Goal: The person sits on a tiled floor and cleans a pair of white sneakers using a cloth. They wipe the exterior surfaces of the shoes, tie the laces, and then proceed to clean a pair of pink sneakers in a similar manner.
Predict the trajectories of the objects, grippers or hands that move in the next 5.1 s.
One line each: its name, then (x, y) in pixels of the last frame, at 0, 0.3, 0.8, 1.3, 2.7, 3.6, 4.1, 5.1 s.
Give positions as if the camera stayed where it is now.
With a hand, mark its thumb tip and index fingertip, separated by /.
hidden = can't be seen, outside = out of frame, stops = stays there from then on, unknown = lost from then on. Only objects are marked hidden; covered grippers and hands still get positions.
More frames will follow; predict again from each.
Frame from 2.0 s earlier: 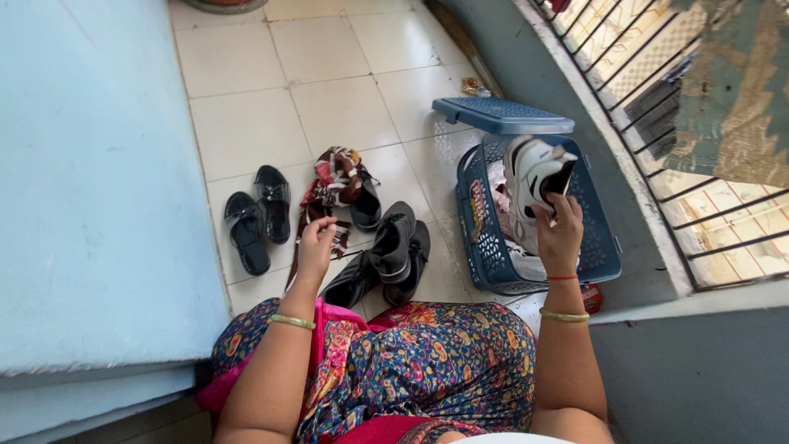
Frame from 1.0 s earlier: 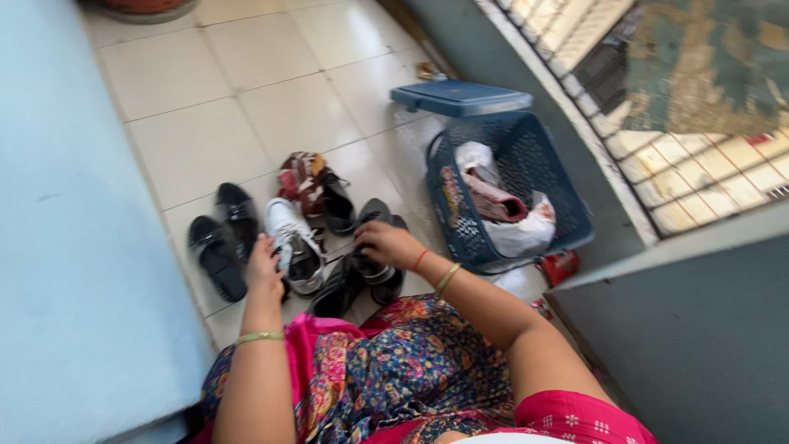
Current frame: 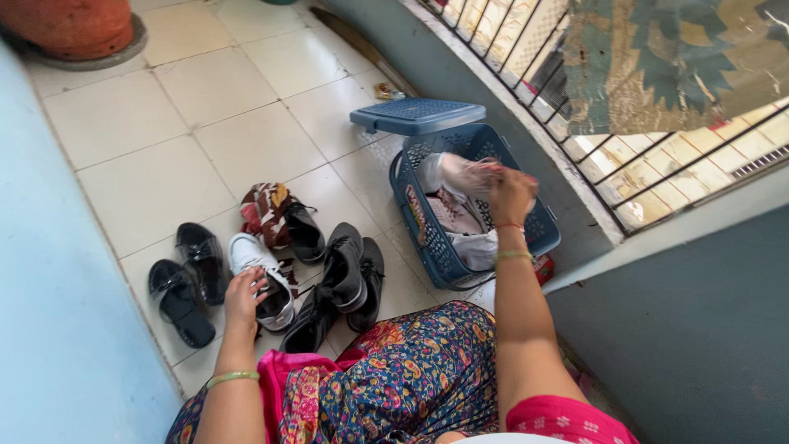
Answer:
pink sneaker: (469, 176) (428, 182) (210, 302) (214, 287) stops
pink sneaker: (454, 216) (454, 216) (454, 216) (454, 216) (456, 149) (250, 287) (249, 278) (249, 278)
white sneaker with black trim: hidden hidden hidden hidden hidden hidden (479, 249) (475, 205)
left hand: (248, 272)/(255, 270) (240, 273)/(250, 268) (152, 302)/(168, 286) (203, 273)/(211, 272) (235, 273)/(244, 268) (194, 286)/(215, 272) (223, 280)/(227, 275) (228, 276)/(229, 271)
right hand: (492, 174)/(499, 173) (466, 202)/(471, 204) (233, 307)/(234, 292) (346, 266)/(338, 253) (458, 164)/(459, 157) (321, 303)/(294, 288) (442, 214)/(444, 209) (479, 220)/(475, 192)

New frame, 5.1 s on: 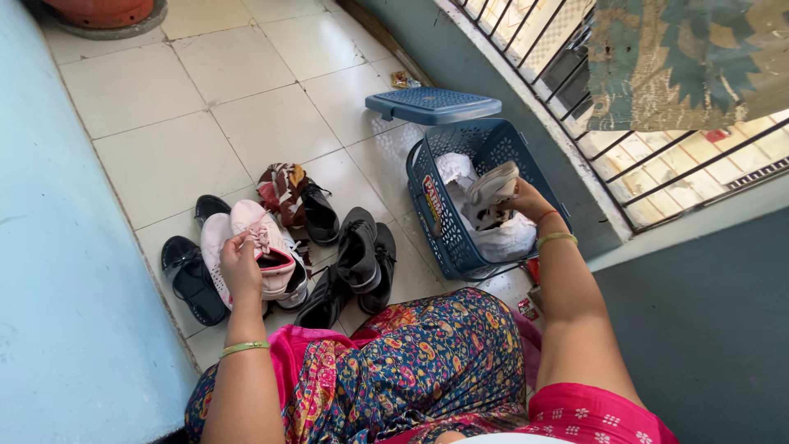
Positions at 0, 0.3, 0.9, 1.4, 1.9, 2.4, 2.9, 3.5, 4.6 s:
white sneaker with black trim: (489, 195) (468, 172) (308, 274) (319, 273) (319, 273) (319, 273) (320, 259) (321, 260) (352, 274)
brown patterned cloth: (282, 191) (282, 191) (282, 191) (284, 191) (378, 125) (385, 338) (508, 378) (459, 316) (394, 293)
left hand: (248, 239)/(248, 235) (247, 241)/(246, 237) (251, 238)/(252, 234) (255, 238)/(254, 233) (269, 238)/(264, 235) (290, 263)/(283, 256) (352, 298)/(337, 280) (349, 296)/(325, 287) (346, 288)/(349, 309)
right hand: (491, 210)/(489, 184) (478, 186)/(486, 158) (324, 261)/(329, 254) (277, 209)/(276, 206) (454, 85)/(447, 74) (433, 337)/(423, 327) (541, 396)/(506, 349) (452, 317)/(448, 274) (384, 296)/(373, 273)

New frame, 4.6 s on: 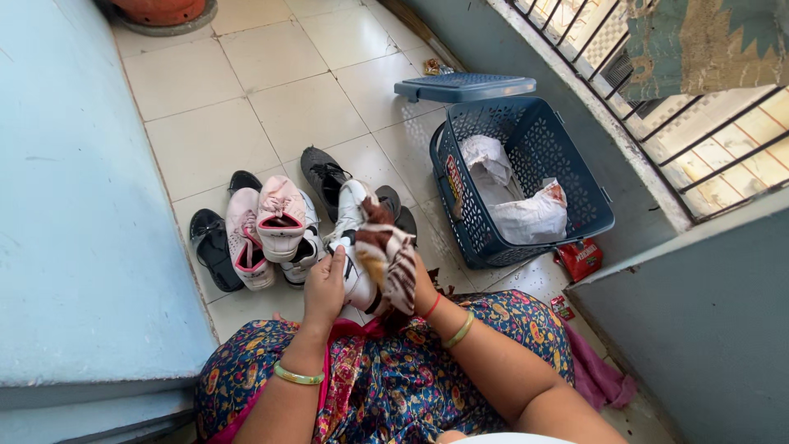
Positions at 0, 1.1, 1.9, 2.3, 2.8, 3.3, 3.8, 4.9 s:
white sneaker with black trim: (354, 247) (388, 269) (376, 242) (366, 238) (349, 250) (344, 259) (331, 265) (334, 261)
brown patterned cloth: (386, 257) (422, 277) (422, 263) (418, 263) (411, 248) (408, 251) (396, 258) (415, 251)
left hand: (340, 251)/(345, 275) (349, 259)/(378, 259) (342, 265)/(364, 246) (337, 257)/(353, 245) (359, 269)/(376, 262) (344, 272)/(370, 258) (374, 290)/(370, 270) (371, 285)/(372, 271)
right hand: (375, 258)/(365, 235) (409, 227)/(394, 216) (405, 234)/(393, 219) (409, 227)/(404, 208) (389, 244)/(403, 216) (390, 231)/(397, 205) (362, 286)/(360, 273) (422, 228)/(422, 207)

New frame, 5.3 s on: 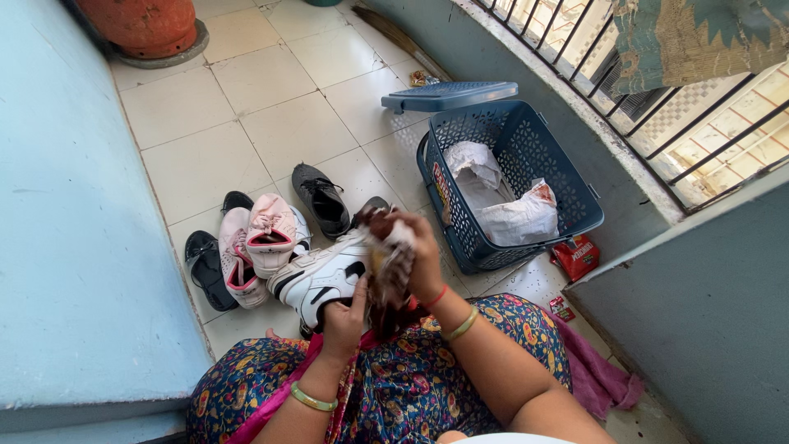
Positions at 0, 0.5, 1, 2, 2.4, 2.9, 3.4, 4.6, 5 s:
white sneaker with black trim: (327, 274) (344, 234) (353, 251) (328, 277) (329, 276) (331, 267) (345, 258) (335, 277) (323, 277)
brown patterned cloth: (388, 261) (364, 267) (401, 251) (353, 286) (388, 262) (393, 259) (411, 253) (370, 284) (350, 289)
left hand: (364, 290)/(370, 303) (312, 269)/(333, 253) (327, 274)/(348, 254) (378, 296)/(370, 272) (370, 292)/(367, 284) (364, 298)/(366, 291) (325, 279)/(339, 270) (359, 298)/(348, 290) (337, 275)/(338, 307)
right hand: (400, 230)/(394, 218) (347, 295)/(347, 285) (401, 229)/(427, 195) (354, 298)/(352, 278) (403, 224)/(392, 216) (403, 224)/(403, 215) (442, 218)/(415, 209) (364, 265)/(368, 231) (343, 296)/(337, 273)

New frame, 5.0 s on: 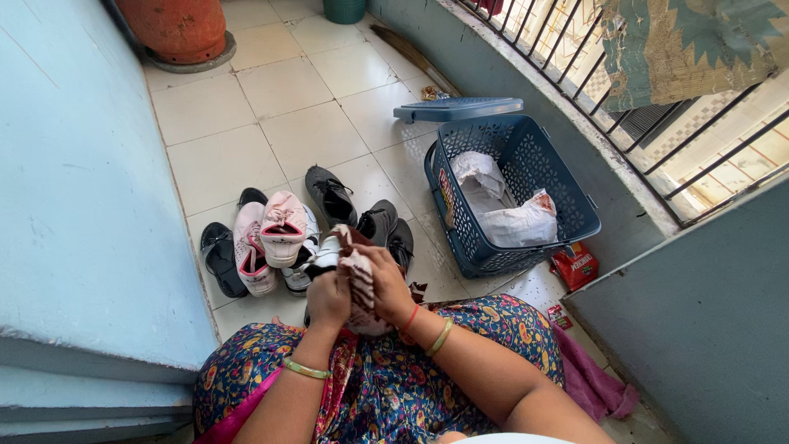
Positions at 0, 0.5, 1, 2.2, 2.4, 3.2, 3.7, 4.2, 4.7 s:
white sneaker with black trim: (333, 265) (345, 263) (323, 257) (342, 257) (352, 260) (351, 261) (323, 255) (328, 253) (329, 253)
brown patterned cloth: (359, 274) (367, 276) (350, 277) (367, 274) (379, 274) (376, 267) (348, 280) (354, 276) (356, 268)
left hand: (346, 264)/(346, 296) (365, 272)/(347, 294) (319, 251)/(329, 278) (351, 260)/(341, 288) (365, 263)/(350, 280) (369, 267)/(351, 289) (321, 248)/(326, 267) (332, 252)/(333, 276) (334, 256)/(342, 266)
right hand: (352, 280)/(348, 258) (369, 267)/(366, 246) (366, 281)/(353, 255) (373, 259)/(366, 238) (379, 253)/(376, 232) (375, 254)/(374, 231) (356, 278)/(345, 253) (357, 274)/(348, 247) (360, 264)/(353, 239)

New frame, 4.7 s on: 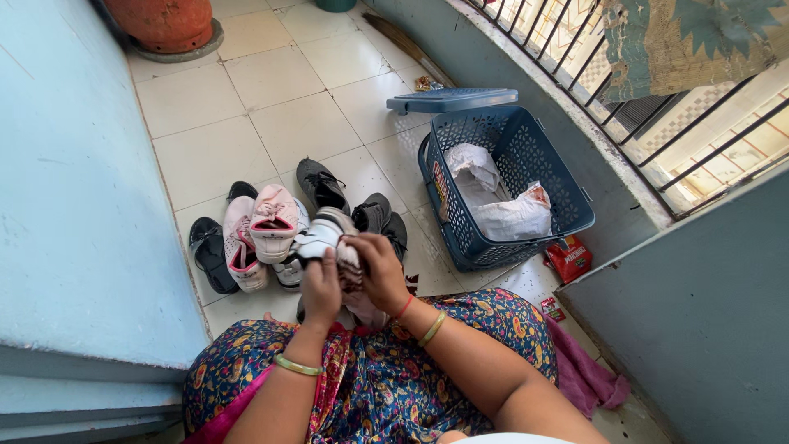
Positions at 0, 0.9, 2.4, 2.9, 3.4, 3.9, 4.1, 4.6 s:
white sneaker with black trim: (324, 249) (349, 278) (346, 289) (348, 285) (346, 286) (340, 283) (339, 285) (336, 278)
brown patterned cloth: (351, 265) (374, 255) (364, 276) (374, 272) (371, 277) (352, 298) (363, 289) (352, 302)
left hand: (328, 252)/(337, 262) (299, 251)/(327, 242) (331, 247)/(342, 267) (341, 251)/(344, 271) (335, 251)/(343, 266) (339, 252)/(345, 272) (340, 253)/(342, 269) (334, 253)/(338, 263)
right hand: (356, 260)/(348, 235) (371, 252)/(370, 230) (362, 273)/(354, 253) (361, 262)/(366, 238) (363, 257)/(361, 241) (360, 295)/(345, 281) (359, 267)/(358, 251) (363, 297)/(353, 276)

